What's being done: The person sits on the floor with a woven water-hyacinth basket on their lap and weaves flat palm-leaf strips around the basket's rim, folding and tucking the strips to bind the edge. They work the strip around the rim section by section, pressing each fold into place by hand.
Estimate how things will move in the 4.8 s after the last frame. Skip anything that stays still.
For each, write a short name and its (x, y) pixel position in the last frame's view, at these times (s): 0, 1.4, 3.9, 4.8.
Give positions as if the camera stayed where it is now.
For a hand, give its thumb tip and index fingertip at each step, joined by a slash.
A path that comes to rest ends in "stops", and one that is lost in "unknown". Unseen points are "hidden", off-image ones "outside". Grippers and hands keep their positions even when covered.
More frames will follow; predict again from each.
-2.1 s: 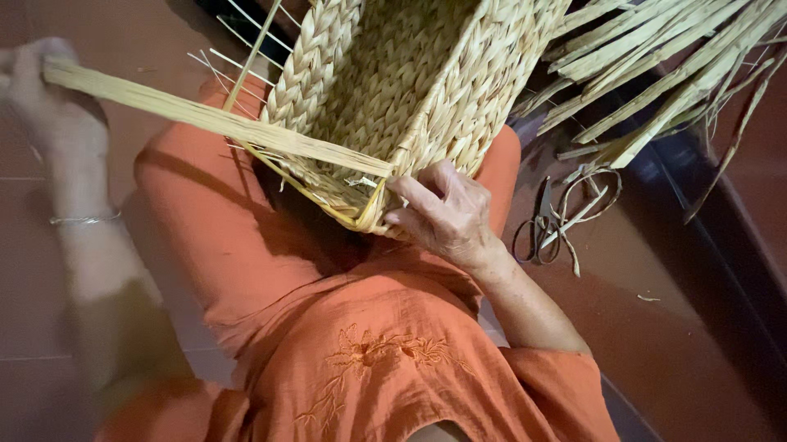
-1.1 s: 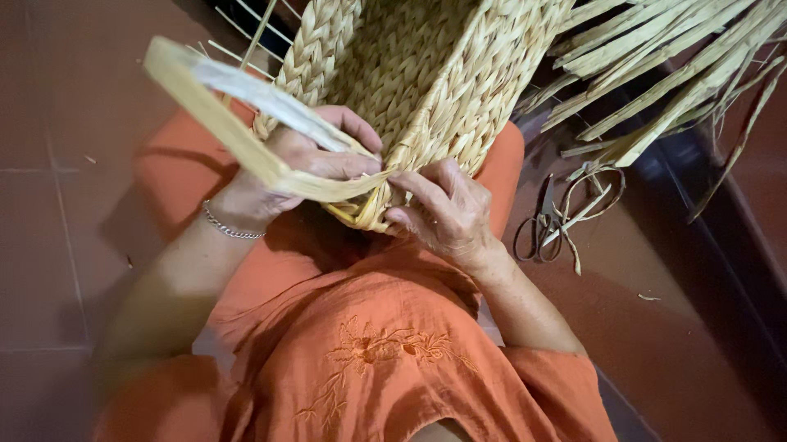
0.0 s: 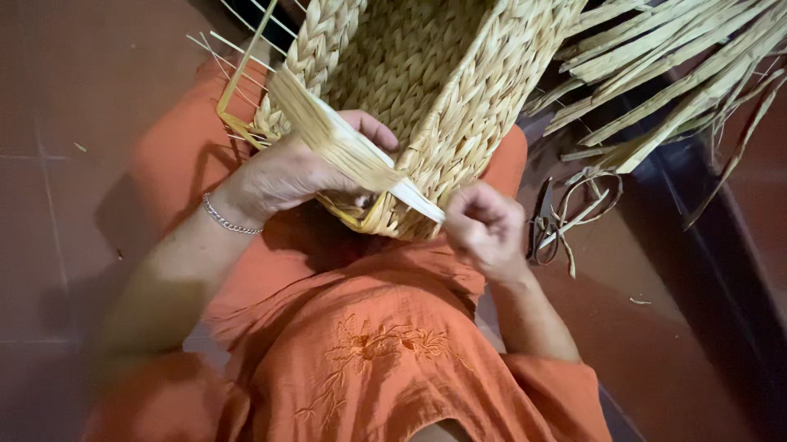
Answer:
woven water-hyacinth basket: (412, 92) (408, 93) (431, 59) (422, 79)
flat pale weaving strip: (326, 129) (402, 206) (285, 96) (261, 121)
left hand: (380, 182)/(391, 148) (379, 185)/(369, 184) (135, 34)/(170, 31) (368, 166)/(382, 155)
right hand: (457, 216)/(457, 220) (402, 233)/(424, 244) (530, 320)/(559, 341) (420, 198)/(407, 183)

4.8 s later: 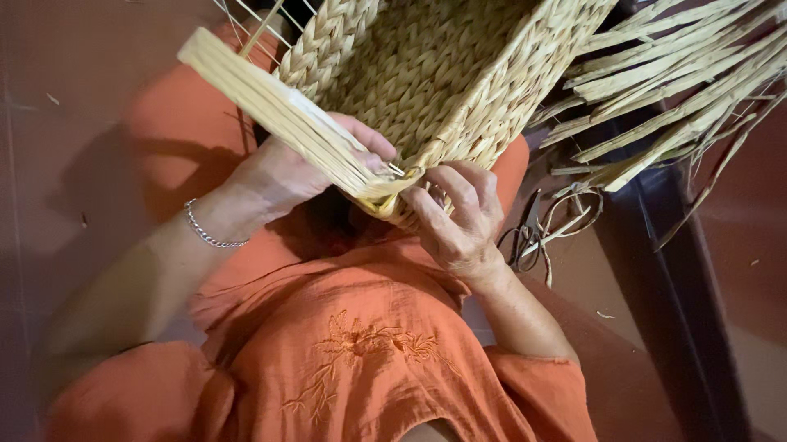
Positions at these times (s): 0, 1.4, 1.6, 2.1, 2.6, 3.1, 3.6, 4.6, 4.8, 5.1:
woven water-hyacinth basket: (437, 86) (429, 88) (431, 86) (422, 96) (418, 98) (420, 91) (412, 96) (422, 35) (402, 2) outside
flat pale weaving strip: (271, 104) (287, 98) (328, 103) (449, 236) (451, 253) (418, 216) (393, 245) (422, 258) (450, 254) (457, 217)
left hand: (373, 164)/(388, 154) (395, 173)/(405, 152) (390, 160)/(401, 160) (388, 204)/(403, 170) (384, 209)/(396, 159) (387, 206)/(374, 184) (378, 185)/(368, 191) (398, 171)/(380, 179) (429, 148)/(410, 153) (427, 152)/(418, 123)
right hand: (419, 201)/(411, 185) (410, 192)/(421, 192) (429, 197)/(434, 203) (521, 289)/(528, 293) (521, 316)/(524, 322) (448, 237)/(446, 220) (389, 256)/(392, 262) (468, 108)/(475, 85) (478, 57)/(479, 28) (477, 81)/(478, 70)

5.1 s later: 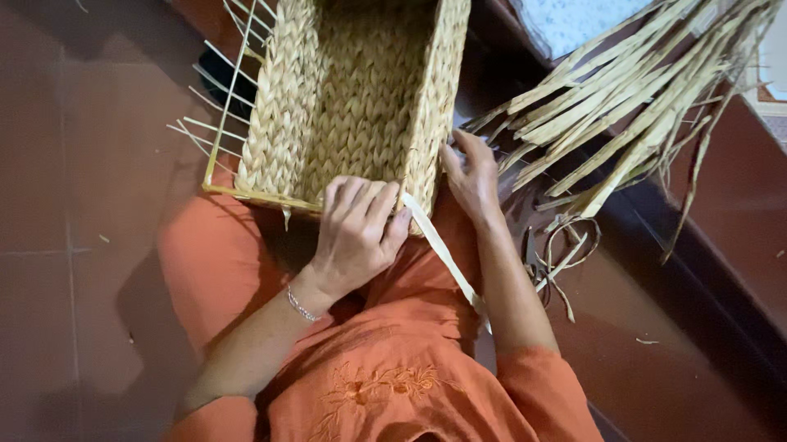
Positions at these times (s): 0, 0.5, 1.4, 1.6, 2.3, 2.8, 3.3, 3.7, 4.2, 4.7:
woven water-hyacinth basket: (354, 98) (345, 113) (345, 119) (344, 130) (341, 143) (345, 140) (340, 144) (340, 143) (339, 140) (338, 133)
flat pale weaving strip: (449, 262) (413, 226) (383, 281) (314, 277) (230, 152) (280, 163) (217, 146) (291, 229) (313, 209) (337, 172)
left hand: (407, 209)/(394, 187) (395, 206)/(389, 206) (387, 215)/(385, 206) (319, 201)/(334, 193) (170, 155)/(109, 97) (243, 150)/(267, 138) (110, 97)/(131, 95) (340, 211)/(339, 192) (351, 216)/(365, 195) (362, 206)/(377, 194)
right hand: (445, 139)/(445, 130) (419, 239)/(427, 258) (413, 203)/(399, 191) (408, 185)/(397, 170) (388, 233)/(391, 211) (376, 239)/(385, 219) (375, 239)/(382, 222) (383, 236)/(386, 210) (384, 236)/(393, 207) (387, 230)/(401, 198)

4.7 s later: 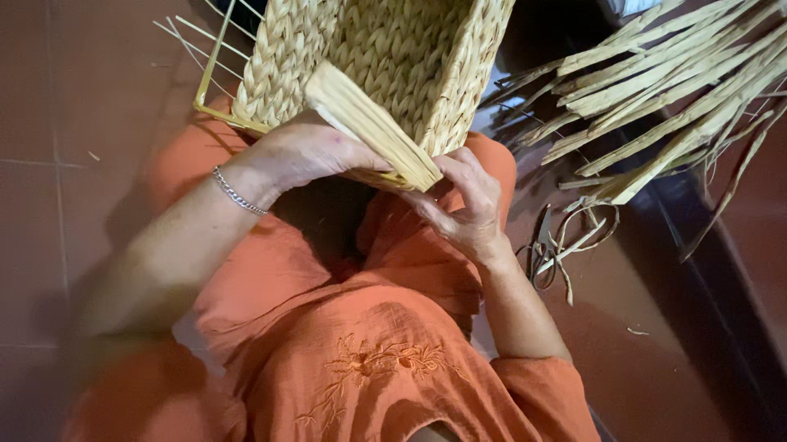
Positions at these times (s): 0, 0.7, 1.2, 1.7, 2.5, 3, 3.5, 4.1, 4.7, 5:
flat pale weaving strip: (363, 120) (367, 71) (353, 60) (347, 79) (456, 208) (459, 233) (427, 191) (419, 211) (313, 236) (192, 100)
left hand: (385, 161)/(403, 150) (400, 163)/(404, 144) (395, 163)/(401, 153) (396, 160)/(405, 149) (405, 168)/(408, 136) (394, 178)/(393, 159) (414, 190)/(397, 142) (413, 186)/(405, 155) (346, 182)/(342, 165) (278, 118)/(301, 109)
right hand: (408, 191)/(429, 159) (406, 189)/(427, 164) (410, 193)/(429, 165) (423, 168)/(426, 165) (540, 281)/(536, 287) (520, 298)/(518, 298) (435, 205)/(436, 206) (420, 229)/(438, 249) (386, 264)/(400, 257) (395, 188)/(448, 140)

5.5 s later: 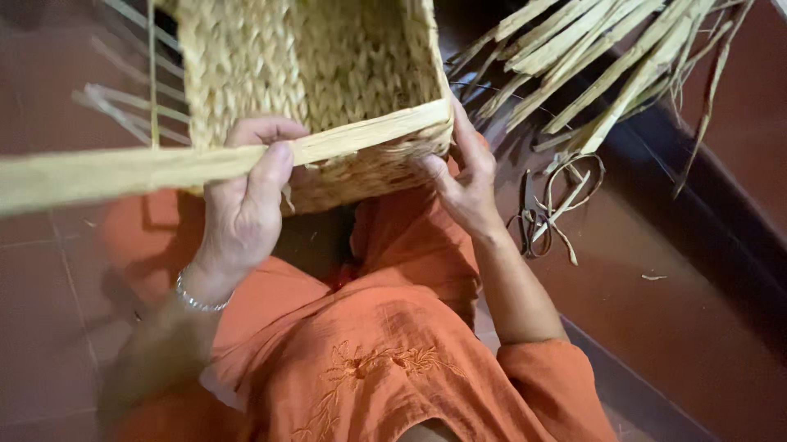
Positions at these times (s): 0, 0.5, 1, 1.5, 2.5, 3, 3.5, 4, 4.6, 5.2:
woven water-hyacinth basket: (314, 86) (291, 99) (290, 104) (285, 102) (281, 98) (280, 96) (283, 97) (281, 96) (286, 92) (288, 89)
flat pale weaving strip: (209, 163) (220, 109) (203, 8) outside outside outside (316, 2) (358, 25) (439, 193) (440, 195)
left hand: (280, 150)/(297, 137) (249, 94)/(286, 87) outside outside (407, 107)/(407, 81) (406, 101)/(400, 89) (415, 106)/(411, 98) (410, 135)/(398, 108) (406, 134)/(415, 96) (413, 125)/(406, 112)
right hand: (422, 156)/(448, 94) (432, 131)/(448, 70) (422, 123)/(433, 72) (418, 116)/(432, 72) (417, 125)/(446, 99) (415, 129)/(441, 106) (417, 126)/(433, 120) (457, 147)/(460, 153) (486, 264)/(492, 259) (432, 173)/(426, 190)

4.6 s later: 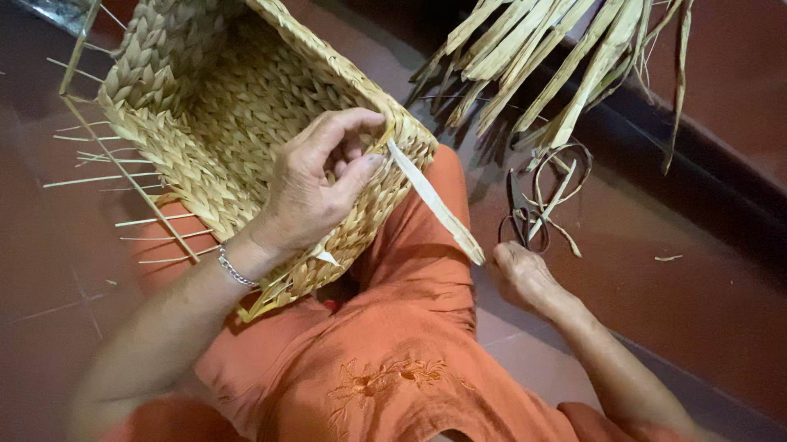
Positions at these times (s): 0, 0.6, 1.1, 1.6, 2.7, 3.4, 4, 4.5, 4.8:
flat pale weaving strip: (437, 203) (424, 208) (442, 181) (396, 235) (278, 62) (303, 73) (307, 74) (316, 96) (370, 128)
left hand: (376, 159)/(376, 123) (381, 149)/(370, 139) (382, 140)/(375, 123) (375, 114)/(375, 106) (149, 14)/outside (365, 138)/(362, 109) (366, 137)/(365, 109) (372, 156)/(376, 142) (380, 176)/(375, 142)
right hand: (493, 264)/(498, 259) (412, 188)/(411, 204) (450, 186)/(461, 209) (442, 164)/(425, 164) (394, 150)/(409, 117) (394, 153)/(424, 125) (384, 156)/(394, 135) (400, 151)/(399, 148) (462, 201)/(472, 205)

